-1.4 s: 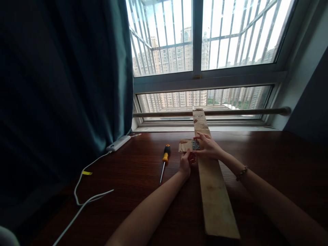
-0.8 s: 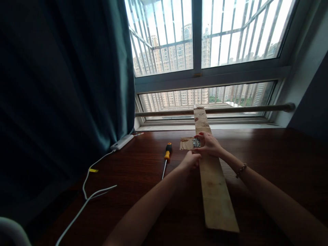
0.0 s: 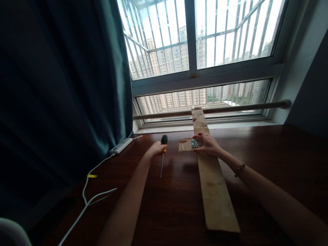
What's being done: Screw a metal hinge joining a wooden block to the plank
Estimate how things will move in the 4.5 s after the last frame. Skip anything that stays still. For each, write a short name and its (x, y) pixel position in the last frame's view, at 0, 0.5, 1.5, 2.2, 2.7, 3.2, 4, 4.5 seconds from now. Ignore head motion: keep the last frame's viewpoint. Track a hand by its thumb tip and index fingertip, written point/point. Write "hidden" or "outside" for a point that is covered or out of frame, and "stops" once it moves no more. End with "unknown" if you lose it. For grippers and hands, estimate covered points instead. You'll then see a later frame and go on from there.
yellow and black screwdriver: (163, 149) (168, 123) (174, 125) (179, 122) (182, 122) stops
left hand: (168, 148)/(165, 147) (174, 113)/(169, 120) (180, 118)/(177, 121) (190, 120)/(184, 122) (193, 123)/(188, 120) (187, 125)/(185, 118) (188, 125)/(186, 119) (191, 121)/(186, 121)
right hand: (194, 150)/(196, 137) (194, 150)/(195, 137) (194, 150)/(195, 137) (194, 150)/(195, 137) (194, 150)/(194, 137) (195, 150)/(195, 137) (193, 150)/(192, 131) (193, 150)/(194, 136)

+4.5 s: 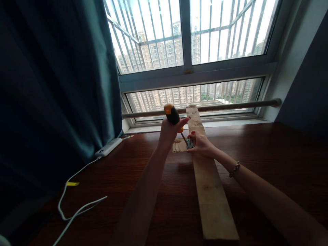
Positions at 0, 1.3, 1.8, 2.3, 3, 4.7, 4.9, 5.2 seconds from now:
yellow and black screwdriver: (176, 122) (184, 123) (183, 122) (163, 120) (158, 121) (175, 125) stops
left hand: (187, 120)/(180, 120) (192, 126)/(187, 120) (192, 125)/(187, 122) (171, 111)/(166, 115) (166, 110)/(160, 115) (183, 119)/(178, 121) (183, 120)/(179, 121) (184, 125)/(177, 124)
right hand: (188, 151)/(189, 136) (187, 151)/(190, 137) (187, 151)/(190, 137) (187, 151)/(190, 136) (198, 141)/(201, 129) unknown

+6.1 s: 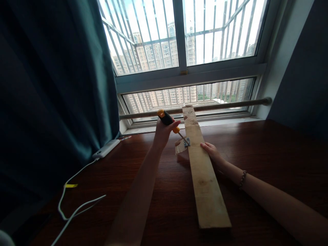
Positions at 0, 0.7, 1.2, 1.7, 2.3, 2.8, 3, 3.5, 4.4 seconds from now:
yellow and black screwdriver: (172, 124) (171, 121) (167, 122) (170, 123) (177, 122) (181, 124) (170, 118) (168, 121) (222, 159)
long wooden plank: (201, 165) (201, 165) (201, 165) (201, 165) (201, 165) (201, 165) (201, 165) (201, 165) (205, 171)
left hand: (179, 122)/(174, 121) (173, 120)/(171, 114) (171, 119)/(164, 114) (177, 120)/(170, 116) (182, 124)/(177, 118) (183, 123)/(178, 119) (172, 117)/(167, 113) (171, 119)/(164, 115) (222, 162)/(234, 157)

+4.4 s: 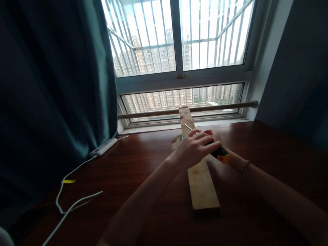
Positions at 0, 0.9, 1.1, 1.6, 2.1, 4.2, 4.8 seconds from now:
yellow and black screwdriver: (211, 146) (251, 159) (255, 157) (256, 161) (259, 161) (261, 164) (261, 164)
long wooden plank: (197, 165) (197, 165) (197, 165) (197, 165) (197, 165) (197, 165) (196, 157)
left hand: (211, 148)/(221, 144) (184, 176)/(190, 168) (183, 173)/(188, 164) (181, 170)/(187, 164) (180, 169)/(187, 164) (179, 169)/(184, 165) (167, 144)/(167, 147)

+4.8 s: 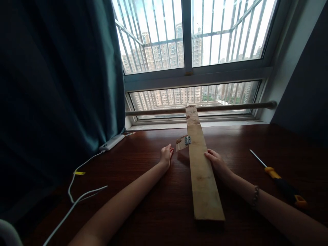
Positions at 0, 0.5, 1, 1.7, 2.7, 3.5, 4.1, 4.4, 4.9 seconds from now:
small wooden block with metal hinge: (181, 143) (181, 143) (180, 142) (179, 139) (185, 134) (193, 134) (194, 134) stops
left hand: (171, 144)/(171, 147) (172, 143)/(174, 146) (171, 143)/(173, 144) (166, 141)/(172, 139) (183, 154)/(184, 147) (184, 155)/(188, 151) stops
right hand: (205, 153)/(201, 151) (205, 152)/(202, 152) (205, 152)/(202, 150) (206, 152)/(206, 143) (203, 150)/(199, 136) (205, 152)/(203, 137) stops

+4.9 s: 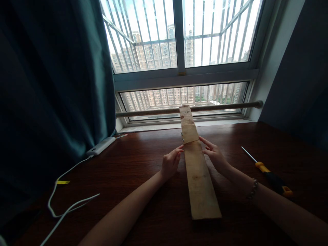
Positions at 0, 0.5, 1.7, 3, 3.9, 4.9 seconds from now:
left hand: (180, 155)/(185, 152) (180, 156)/(185, 153) (181, 156)/(185, 152) (188, 156)/(189, 153) stops
right hand: (204, 151)/(198, 136) (204, 152)/(199, 138) (203, 155)/(198, 140) (203, 154)/(200, 151) (203, 155)/(198, 156) (205, 156)/(201, 158)

